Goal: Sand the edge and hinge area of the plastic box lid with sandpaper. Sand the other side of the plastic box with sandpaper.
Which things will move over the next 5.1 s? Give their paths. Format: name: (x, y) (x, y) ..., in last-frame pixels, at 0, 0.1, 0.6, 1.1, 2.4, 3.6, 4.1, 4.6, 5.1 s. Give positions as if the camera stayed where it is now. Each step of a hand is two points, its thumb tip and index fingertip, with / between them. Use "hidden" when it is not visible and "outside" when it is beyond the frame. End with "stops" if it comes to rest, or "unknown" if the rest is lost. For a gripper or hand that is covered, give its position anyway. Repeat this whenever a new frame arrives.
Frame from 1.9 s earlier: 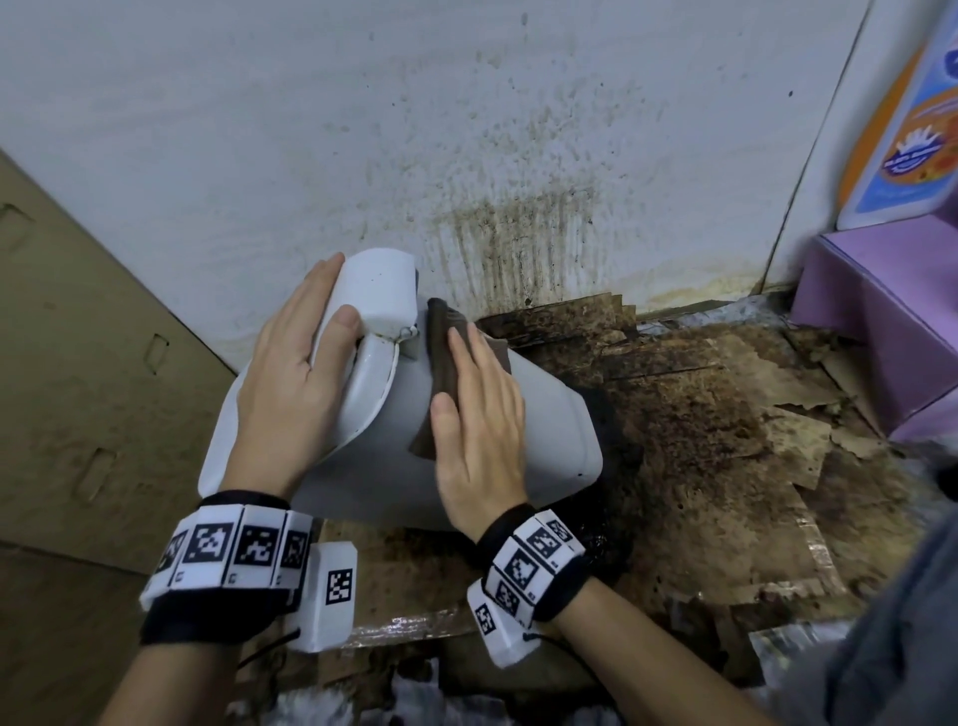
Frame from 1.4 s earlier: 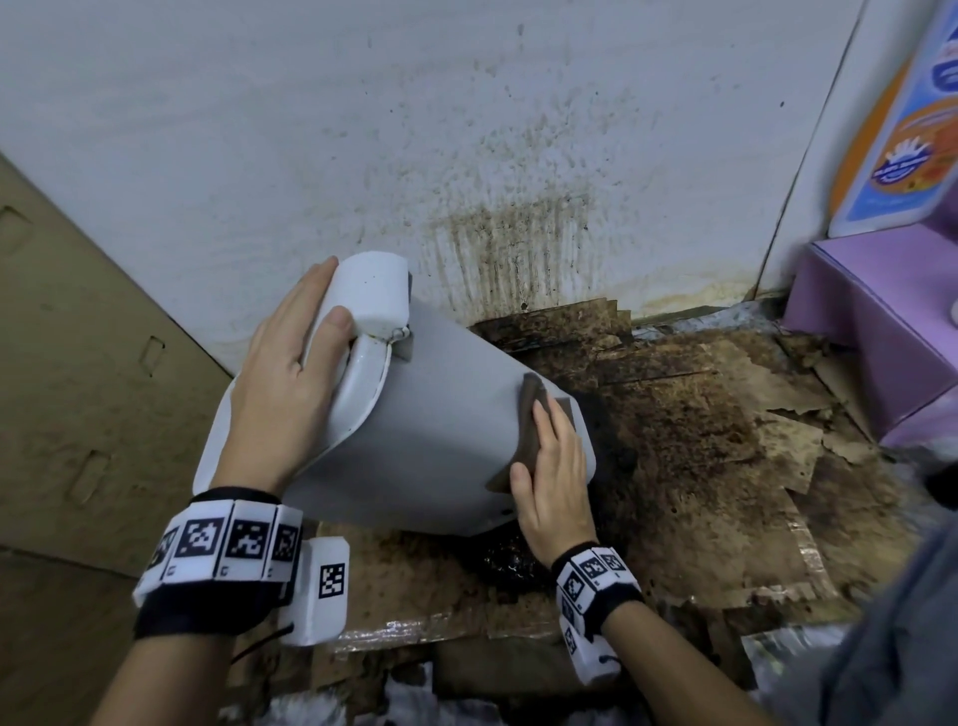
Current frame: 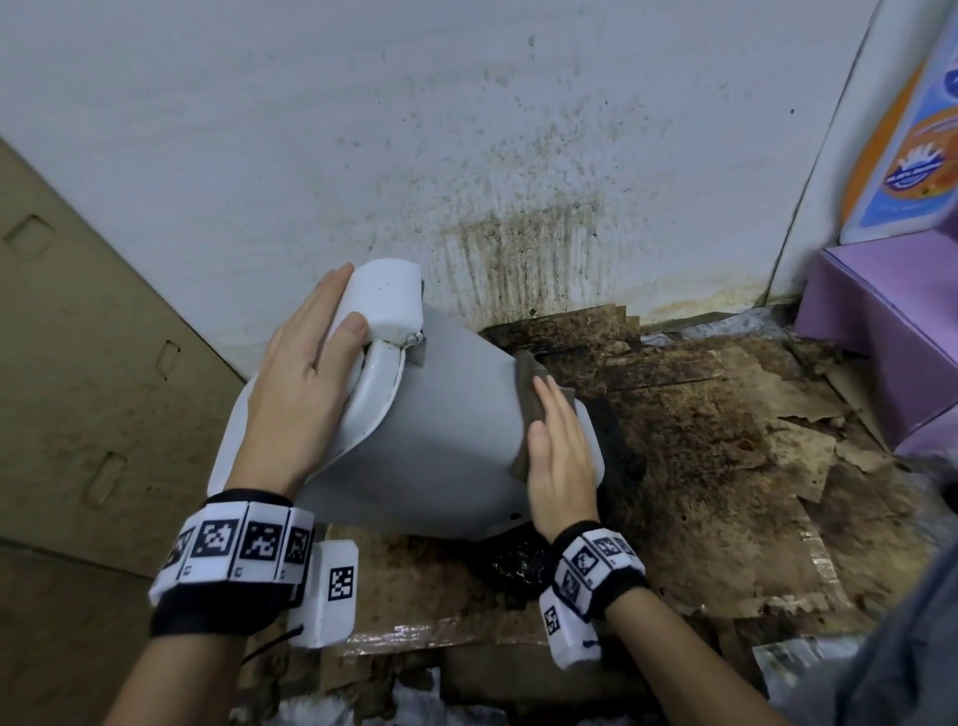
white lidded plastic box: (407, 421) (411, 419) (414, 421) (409, 420) (410, 420) (417, 431) (470, 411) (529, 414) (523, 422)
folded brown sandpaper: (528, 404) (544, 409) (463, 362) (522, 384) (489, 328) (464, 268) (572, 264) (675, 292) (692, 333)
left hand: (345, 312)/(344, 262) (347, 311)/(346, 261) (355, 316)/(353, 261) (345, 315)/(344, 263) (385, 314)/(378, 258) (429, 309)/(414, 257) (337, 370)/(316, 353) (409, 360)/(373, 360) (402, 336)/(353, 321)
right hand: (540, 419)/(538, 379) (558, 418)/(555, 382) (482, 365)/(478, 320) (528, 395)/(530, 357) (512, 349)/(500, 319) (461, 272)/(457, 231) (577, 275)/(561, 230) (634, 313)/(654, 264) (669, 342)/(690, 290)

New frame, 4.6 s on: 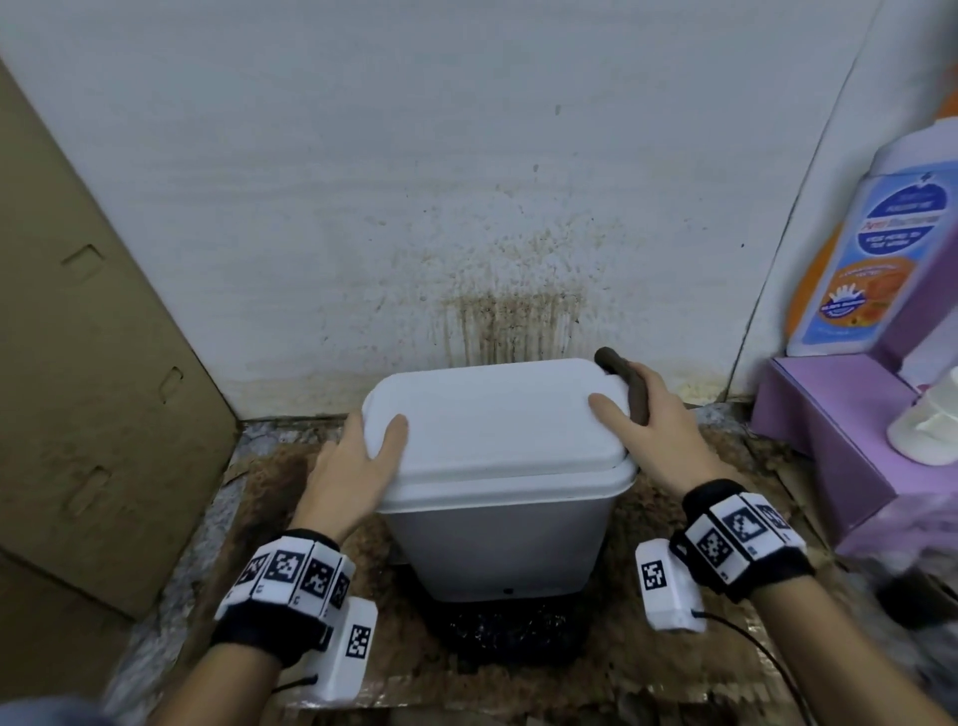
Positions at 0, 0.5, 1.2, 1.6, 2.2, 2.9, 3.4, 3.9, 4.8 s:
white lidded plastic box: (500, 470) (494, 476) (481, 481) (483, 483) (494, 475) (508, 475) (514, 475) (513, 476) (475, 485)
folded brown sandpaper: (629, 380) (639, 415) (635, 409) (571, 389) (590, 410) (613, 458) (588, 419) (600, 452) (560, 440)
left hand: (403, 409)/(369, 407) (399, 389)/(358, 371) (387, 419)/(301, 425) (425, 433)/(321, 446) (443, 437)/(349, 417) (459, 410)/(410, 382) (498, 449)/(430, 410) (474, 436)/(445, 387) (480, 439)/(457, 389)
right hand: (593, 393)/(615, 355) (620, 420)/(640, 380) (646, 424)/(641, 398) (578, 396)/(574, 365) (559, 426)/(556, 387) (568, 443)/(595, 406) (552, 433)/(560, 384) (554, 450)/(597, 402) (560, 452)/(545, 422)

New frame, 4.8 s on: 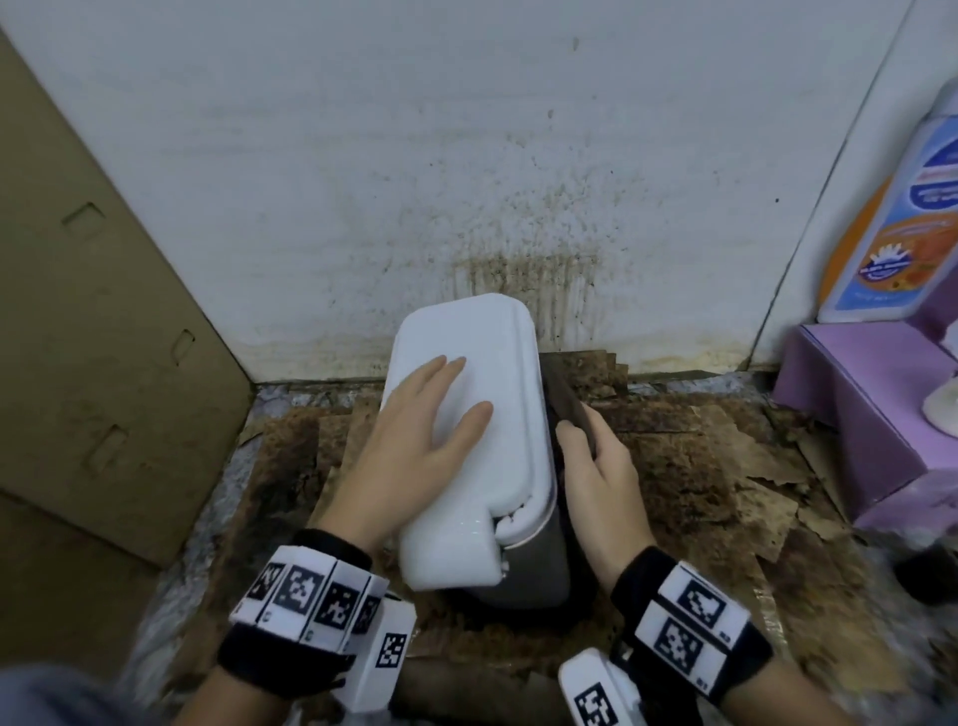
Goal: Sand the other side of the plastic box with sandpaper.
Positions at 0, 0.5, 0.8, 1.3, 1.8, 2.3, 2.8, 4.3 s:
white lidded plastic box: (476, 452) (441, 457) (434, 455) (423, 454) (417, 454) stops
folded brown sandpaper: (566, 407) (533, 441) (479, 421) (455, 426) (502, 490) (530, 509) (439, 456) (456, 474)
left hand: (481, 405)/(459, 353) (453, 429)/(425, 364) (441, 420)/(418, 363) (417, 418)/(392, 363) (404, 420)/(382, 365) (401, 423)/(382, 365) stops
right hand: (566, 420)/(550, 389) (544, 427)/(522, 398) (473, 449)/(476, 398) (459, 465)/(458, 417) (513, 508)/(514, 470) (534, 519)/(541, 490) (448, 475)/(453, 420) (467, 494)/(473, 443)

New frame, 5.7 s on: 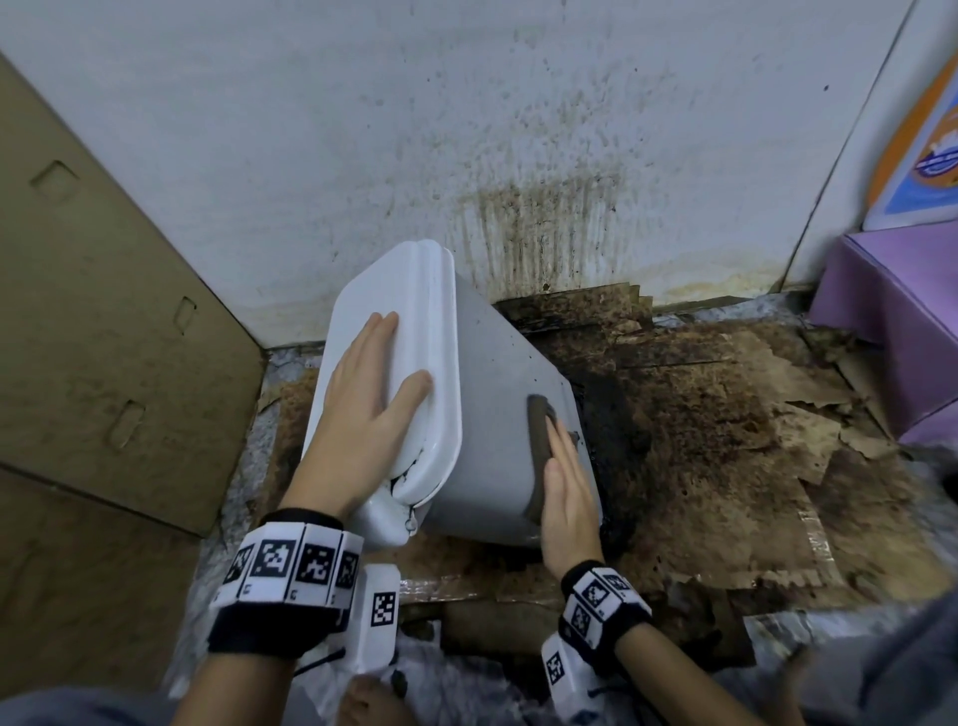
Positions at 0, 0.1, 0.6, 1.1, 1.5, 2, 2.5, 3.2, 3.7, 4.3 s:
folded brown sandpaper: (539, 446) (563, 462) (544, 445) (470, 408) (555, 455) (550, 448) (466, 368) (513, 358) (544, 378) (457, 347)
right hand: (555, 458)/(550, 419) (573, 465)/(572, 432) (554, 455)/(557, 421) (481, 435)/(477, 379) (565, 469)/(565, 433) (561, 463)/(561, 424) (468, 387)/(473, 338) (511, 373)/(521, 342) (538, 384)/(550, 362) (455, 366)/(465, 321)

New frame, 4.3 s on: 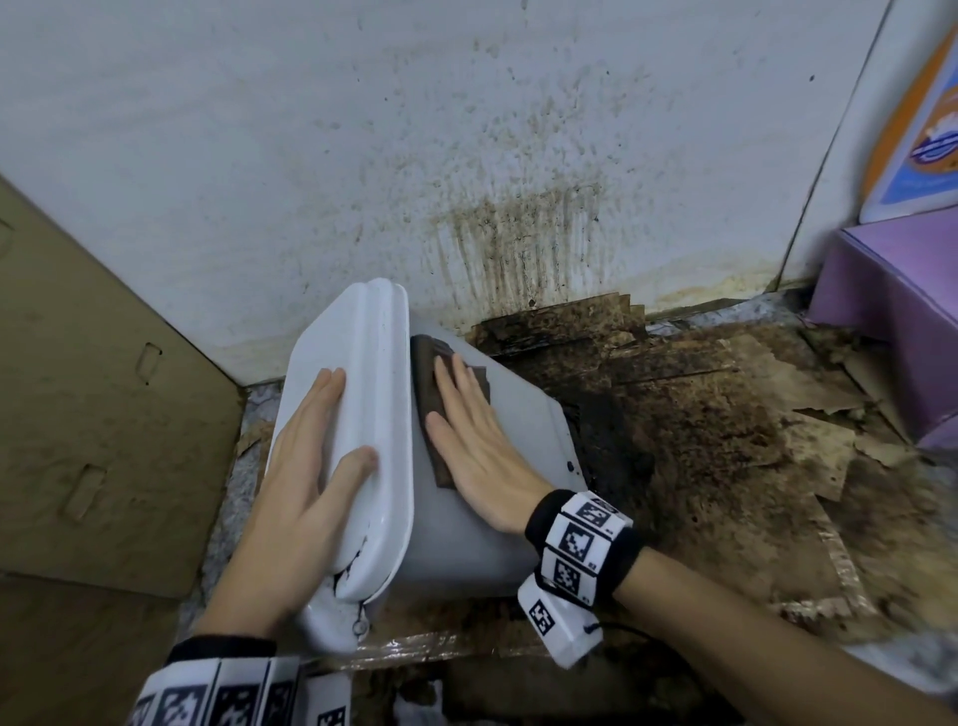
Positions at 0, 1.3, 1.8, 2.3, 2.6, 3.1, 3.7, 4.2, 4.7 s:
folded brown sandpaper: (433, 394) (435, 394) (483, 415) (479, 417) (445, 378) (498, 373) (522, 405) (454, 395) (447, 380)
left hand: (366, 444)/(344, 364) (374, 440)/(348, 360) (377, 438)/(345, 361) (378, 436)/(347, 362) (380, 440)/(351, 358) (382, 441)/(352, 358) (397, 440)/(365, 354) (397, 439)/(365, 355) (397, 422)/(373, 354)
right hand: (431, 417)/(440, 362) (438, 424)/(444, 375) (485, 433)/(492, 383) (477, 443)/(487, 395) (447, 404)/(451, 350) (500, 399)/(505, 367) (511, 429)/(511, 404) (450, 422)/(458, 365) (457, 404)/(444, 358)

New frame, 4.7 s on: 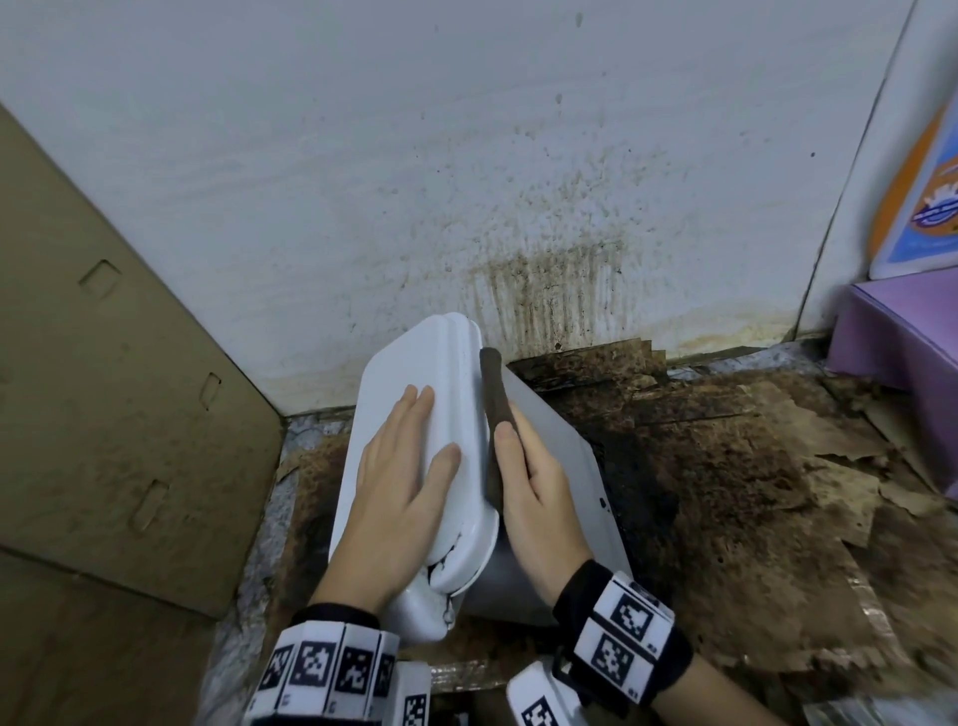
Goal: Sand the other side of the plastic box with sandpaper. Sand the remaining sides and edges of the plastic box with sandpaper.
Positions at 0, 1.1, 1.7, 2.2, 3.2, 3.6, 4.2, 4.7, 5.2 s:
white lidded plastic box: (470, 479) (458, 479) (471, 481) (476, 478) (529, 475) (566, 468) (564, 458) (538, 457) (538, 458)
folded brown sandpaper: (494, 407) (469, 350) (469, 439) (484, 434) (594, 395) (642, 407) (656, 427) (623, 389) (621, 309)
left hand: (453, 440)/(432, 383) (443, 439)/(442, 383) (440, 441)/(438, 386) (454, 436)/(451, 381) (443, 417)/(454, 374) (530, 437)/(469, 402) (526, 420)/(472, 377) (491, 418)/(433, 401) (495, 446)/(435, 460)
right hand: (504, 428)/(491, 388) (470, 368)/(462, 334) (474, 486)/(457, 426) (489, 468)/(499, 402) (596, 408)/(593, 356) (592, 429)/(632, 357) (584, 447)/(667, 380) (569, 397)/(637, 344) (577, 319)/(604, 283)

